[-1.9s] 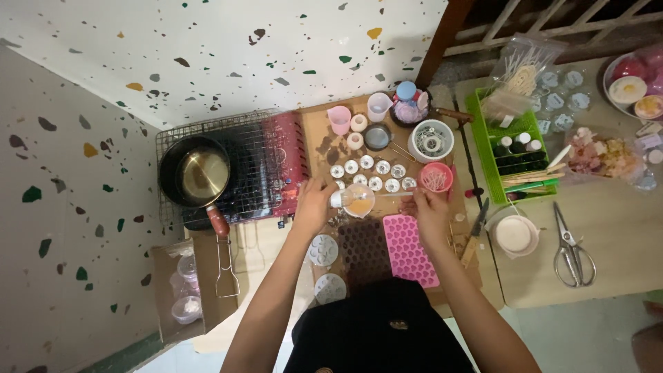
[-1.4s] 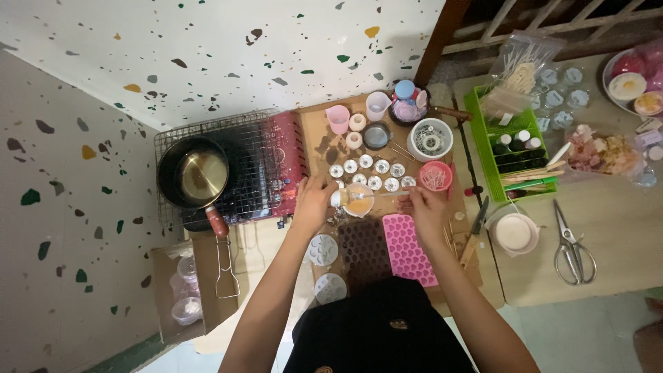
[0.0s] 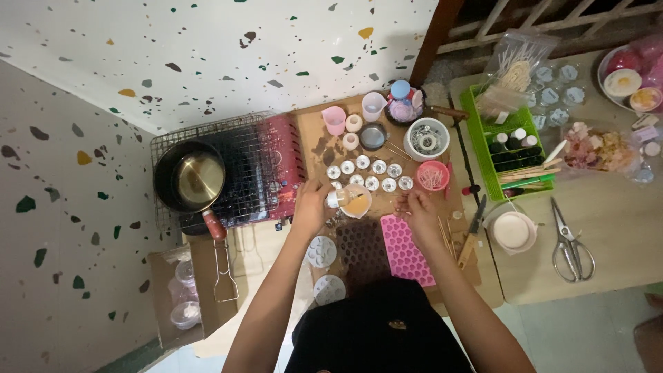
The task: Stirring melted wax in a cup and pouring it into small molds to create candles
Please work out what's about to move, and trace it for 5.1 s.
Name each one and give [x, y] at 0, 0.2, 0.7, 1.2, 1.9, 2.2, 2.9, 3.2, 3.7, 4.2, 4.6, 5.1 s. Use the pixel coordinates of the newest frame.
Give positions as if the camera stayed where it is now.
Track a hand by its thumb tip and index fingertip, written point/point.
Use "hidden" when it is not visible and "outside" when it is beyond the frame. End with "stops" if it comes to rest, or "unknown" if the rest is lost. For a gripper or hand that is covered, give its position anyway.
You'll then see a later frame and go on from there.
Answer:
small clear bottle with white label: [338, 198] [339, 198] [338, 199] [338, 200] [338, 199] [337, 198] [333, 193] [327, 205] [324, 206] [325, 206] [326, 207] [321, 201]
thin metal stirring spoon: [380, 195] [380, 195] [381, 195] [380, 195] [380, 196] [379, 195] [370, 196] [360, 192] hidden hidden hidden [351, 189]
left hand: [335, 213]/[334, 192] [334, 213]/[334, 191] [333, 215]/[335, 191] [333, 214]/[335, 192] [331, 213]/[335, 192] [333, 213]/[335, 192] [340, 209]/[328, 192] [338, 217]/[325, 203] [336, 217]/[322, 204] [339, 218]/[324, 204] [339, 218]/[327, 203] [336, 211]/[322, 198]
right hand: [413, 191]/[405, 192] [413, 190]/[405, 191] [412, 187]/[403, 187] [408, 188]/[400, 189] [408, 187]/[400, 189] [408, 186]/[400, 187] [384, 203]/[379, 196] [360, 203]/[357, 206] [353, 200]/[354, 203] [350, 202]/[352, 205] [350, 206]/[353, 209] [450, 213]/[455, 211]

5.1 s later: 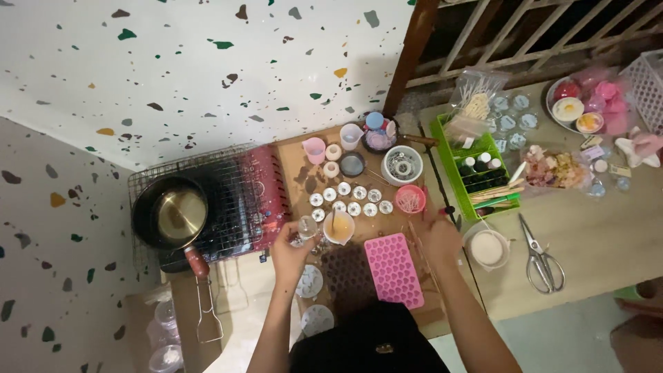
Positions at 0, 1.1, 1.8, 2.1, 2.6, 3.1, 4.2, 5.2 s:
small clear bottle with white label: [305, 229] [349, 241] [383, 240] [427, 196] [442, 189] stops
small clear bottle cap: hidden [367, 236] hidden hidden hidden [454, 178] stops
left hand: [321, 239]/[306, 226] [350, 254]/[345, 230] [387, 253]/[380, 233] [414, 239]/[387, 205] [332, 245]/[319, 229] [338, 248]/[322, 223] [338, 247]/[329, 226] [336, 247]/[328, 225]
right hand: [429, 232]/[433, 230] [368, 230]/[376, 241] [398, 230]/[404, 242] [452, 199]/[455, 203] [447, 186]/[461, 181] [333, 210]/[334, 197] [344, 232]/[351, 231] [338, 240]/[346, 238]

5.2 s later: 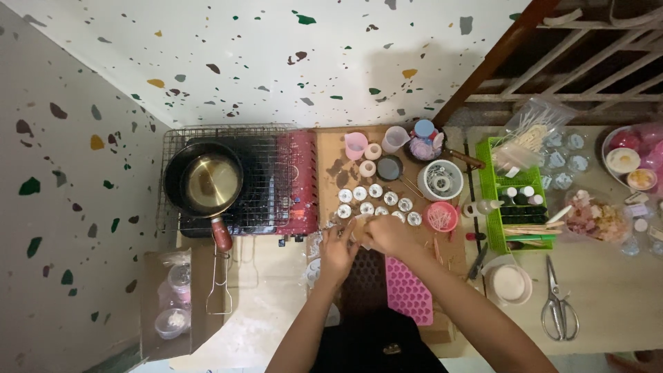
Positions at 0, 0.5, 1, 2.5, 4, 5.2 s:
left hand: [359, 245]/[355, 222] [359, 245]/[355, 223] [358, 245]/[354, 223] [352, 269]/[347, 237] [377, 352]/[373, 363] [357, 279]/[349, 246]
right hand: [364, 239]/[372, 240] [364, 234]/[369, 236] [364, 229]/[371, 233] [367, 233]/[369, 235] [371, 228]/[370, 228] [365, 224]/[366, 224]

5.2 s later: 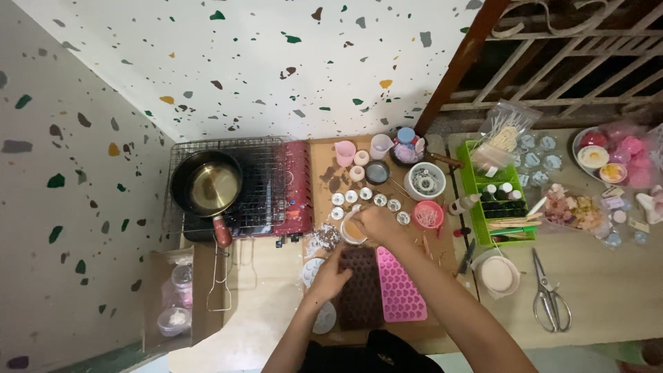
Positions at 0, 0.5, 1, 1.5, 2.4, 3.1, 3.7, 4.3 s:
translucent plastic pouring cup: [353, 229] [353, 229] [353, 229] [353, 229] [352, 232] [361, 225] [383, 154] [375, 142]
thin metal stirring spoon: [354, 214] [361, 222] [373, 232] [394, 174] [390, 170] [390, 170] hidden hidden
left hand: [350, 274]/[342, 243] [348, 270]/[343, 235] [349, 268]/[341, 233] [345, 263]/[342, 234] [358, 233]/[344, 216] [370, 239]/[355, 206] [377, 181]/[365, 153] [379, 188]/[373, 162]
right hand: [356, 222]/[357, 222] [371, 233]/[369, 233] [383, 240]/[387, 246] [405, 178]/[403, 183] [370, 252]/[369, 236] [364, 248]/[365, 213] [377, 183]/[390, 151] [381, 169]/[384, 141]

